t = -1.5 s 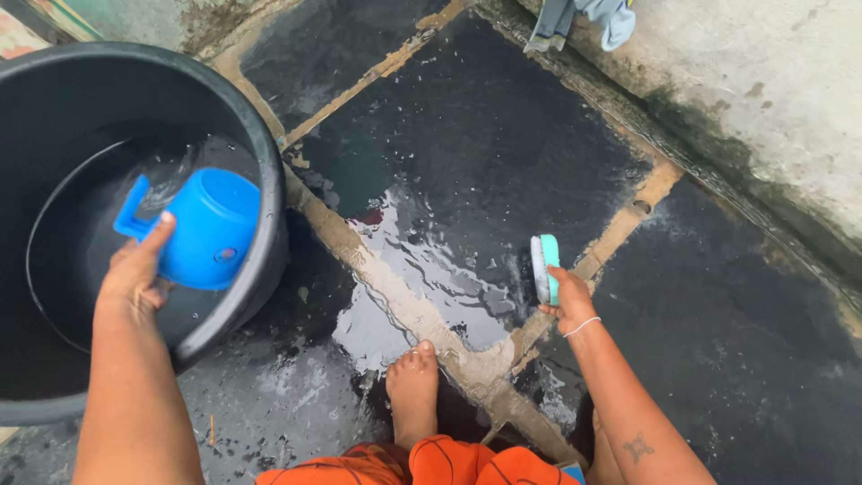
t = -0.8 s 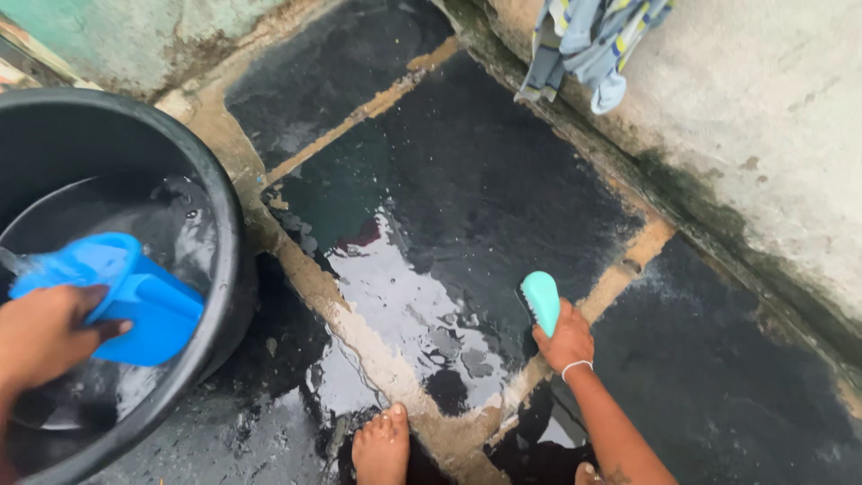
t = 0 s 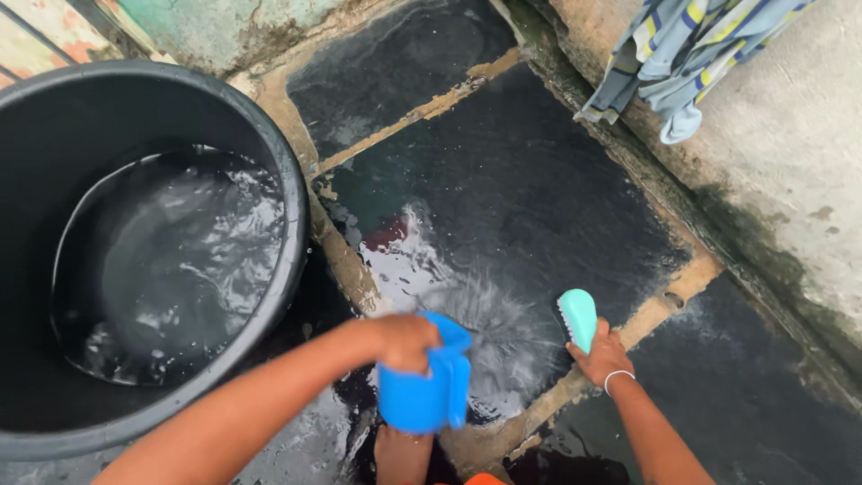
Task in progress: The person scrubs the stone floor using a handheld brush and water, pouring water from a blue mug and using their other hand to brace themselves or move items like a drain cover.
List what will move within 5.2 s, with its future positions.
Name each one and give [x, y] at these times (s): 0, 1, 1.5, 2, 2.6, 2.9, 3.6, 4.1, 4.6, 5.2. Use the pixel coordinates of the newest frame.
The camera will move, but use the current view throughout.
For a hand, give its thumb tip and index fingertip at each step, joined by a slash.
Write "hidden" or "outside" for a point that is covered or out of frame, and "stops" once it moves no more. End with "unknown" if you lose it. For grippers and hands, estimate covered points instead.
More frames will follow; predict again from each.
blue plastic mug: [422, 377] [393, 326] [402, 307] [483, 409] [186, 182] [170, 266] [168, 277] stops
mint green scrub brush: [578, 319] [574, 318] [575, 316] [516, 278] [728, 375] [621, 307] [702, 354] [405, 310] [666, 242] [565, 198]
left hand: [426, 376]/[434, 362] [426, 301]/[422, 287] [423, 327]/[426, 310] [549, 378]/[538, 360] [436, 413]/[429, 406] [437, 409]/[430, 405] [352, 220]/[328, 170] [359, 211]/[341, 176] [354, 208]/[333, 168] [334, 224]/[316, 178]
right hand: [568, 347]/[598, 320] [565, 342]/[593, 316] [568, 339]/[594, 326] [517, 274]/[507, 279] [705, 375]/[746, 389] [583, 327]/[634, 322] [660, 358]/[724, 355] [413, 342]/[415, 300] [645, 257]/[692, 237] [565, 226]/[588, 196]

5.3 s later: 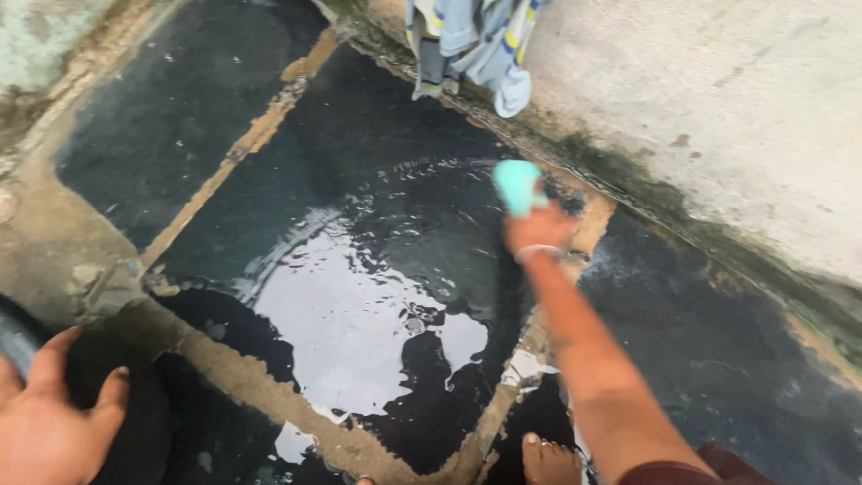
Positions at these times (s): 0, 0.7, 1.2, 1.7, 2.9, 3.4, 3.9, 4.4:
mint green scrub brush: [519, 187] [481, 163] [544, 185] [293, 342] [685, 321] [545, 196] [697, 269] [387, 242]
left hand: [123, 381]/[71, 344] [123, 381]/[65, 336] [111, 375]/[59, 332] [105, 394]/[56, 346] [104, 389]/outside [112, 387]/outside [107, 388]/outside [102, 388]/outside
right hand: [510, 214]/[539, 182] [466, 193]/[498, 155] [517, 202]/[571, 177] [310, 373]/[299, 325] [658, 330]/[720, 323] [530, 222]/[567, 191] [663, 270]/[722, 267] [399, 270]/[409, 234]

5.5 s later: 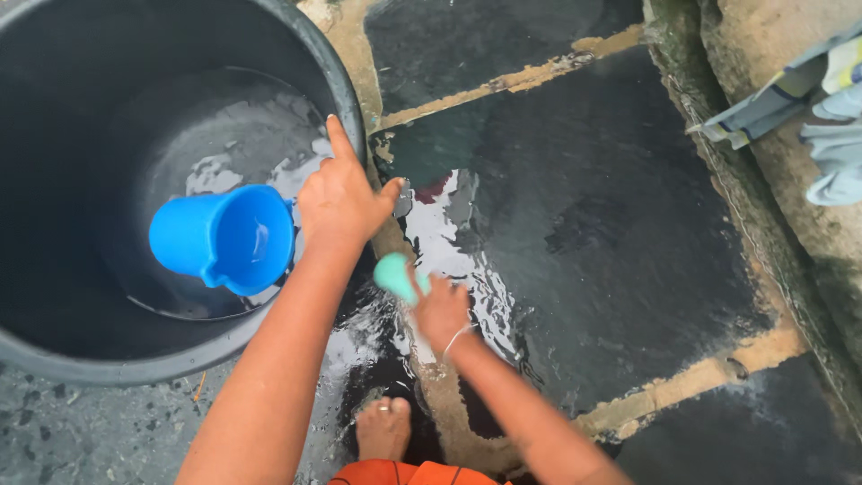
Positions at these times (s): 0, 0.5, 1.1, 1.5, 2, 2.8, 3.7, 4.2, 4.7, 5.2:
mint green scrub brush: [400, 278] [604, 209] [509, 166] [580, 146] [460, 95] [463, 298] [454, 307] [710, 278] [565, 224] [543, 228]
left hand: [401, 188]/[319, 115] [417, 180]/[317, 114] [400, 178]/[327, 101] [384, 191]/[329, 101] [386, 180]/[336, 91] [375, 183]/[320, 114] [374, 180]/[324, 125] stops
right hand: [418, 300]/[413, 262] [577, 232]/[635, 208] [507, 197]/[532, 155] [549, 177]/[611, 146] [471, 120]/[481, 86] [456, 328]/[476, 294] [452, 339]/[473, 297] [664, 287]/[746, 284] [546, 258]/[580, 239] [527, 255]/[553, 244]

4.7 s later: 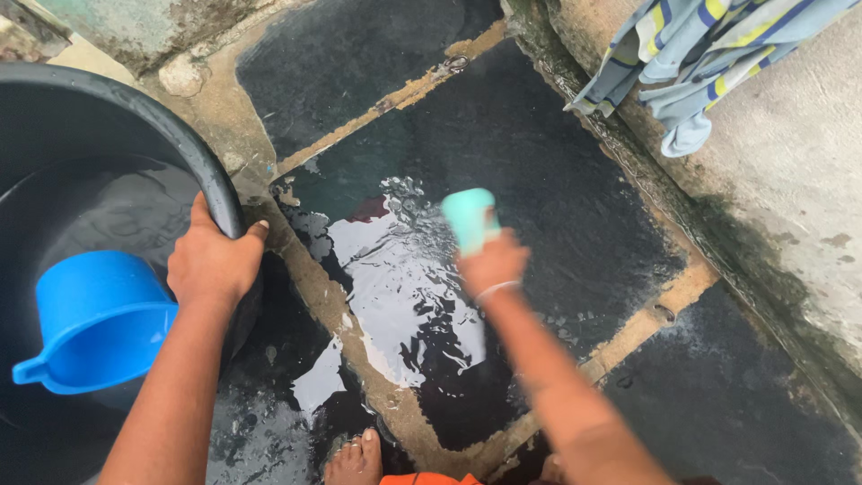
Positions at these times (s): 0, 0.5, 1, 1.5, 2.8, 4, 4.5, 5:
mint green scrub brush: [471, 220] [454, 228] [574, 200] [344, 274] [576, 170] [393, 199] [488, 127] [313, 244]
left hand: [263, 229]/[201, 189] [260, 229]/[196, 190] [263, 231]/[196, 192] [262, 226]/[193, 187] [266, 222]/[197, 184] [268, 219]/[196, 179] [273, 219]/[196, 181] [277, 216]/[196, 179]
right hand: [464, 254]/[489, 229] [446, 256]/[466, 240] [555, 228]/[596, 191] [358, 302]/[353, 259] [558, 192]/[596, 159] [408, 233]/[410, 194] [484, 156]/[505, 114] [328, 270]/[313, 235]

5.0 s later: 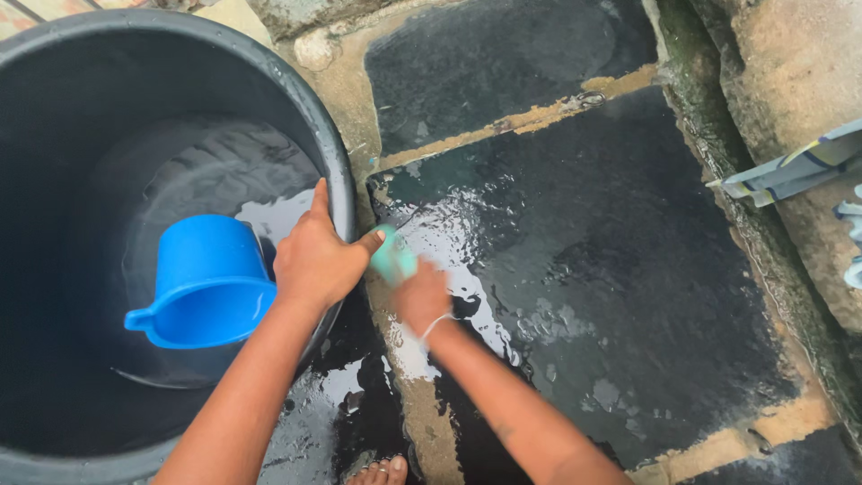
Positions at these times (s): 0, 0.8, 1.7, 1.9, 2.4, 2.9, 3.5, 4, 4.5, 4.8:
mint green scrub brush: [392, 256] [644, 251] [563, 359] [564, 333] [404, 131] [684, 377] [604, 220] [645, 200] [731, 268] [813, 371]
left hand: [381, 240]/[313, 182] [368, 246]/[305, 184] [560, 400]/[541, 329] [566, 390]/[570, 333] [419, 159]/[404, 129] [643, 399]/[681, 382] [599, 252]/[566, 236] [631, 233]/[629, 209] [727, 290]/[708, 270] [772, 386]/[802, 374]
right hand: [400, 286]/[395, 247] [614, 272]/[674, 249] [597, 407]/[681, 384] [612, 421]/[700, 404] [609, 420]/[697, 401] [617, 428]/[704, 408] [629, 429]/[714, 409] [637, 436]/[723, 413] [641, 434]/[723, 415] [648, 438]/[731, 414]

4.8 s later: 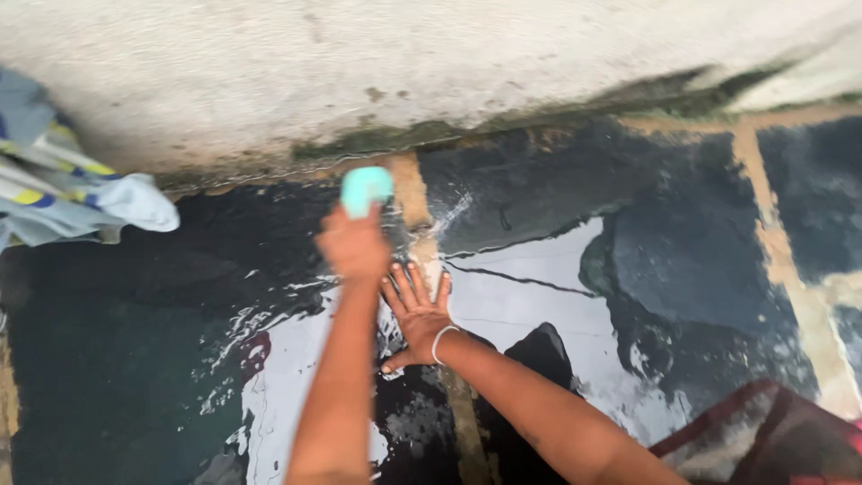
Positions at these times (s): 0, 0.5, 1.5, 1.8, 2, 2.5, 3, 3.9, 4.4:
mint green scrub brush: [365, 193] [266, 443] [568, 349] [586, 344] [577, 318] outside [674, 211] [706, 249] outside
left hand: [373, 230]/[369, 200] [300, 450]/[258, 431] [588, 373]/[531, 332] [578, 380]/[553, 330] [545, 345]/[513, 301] [546, 376]/[464, 313] [537, 388]/[459, 320] [524, 397]/[493, 336] [558, 323]/[529, 238]
right hand: [388, 374]/[389, 278] [407, 421]/[387, 353] [575, 378]/[576, 337] [572, 361]/[592, 336] [576, 342]/[599, 305] [829, 279]/outside [666, 245]/[703, 207] [688, 279]/[725, 239] [850, 293]/outside

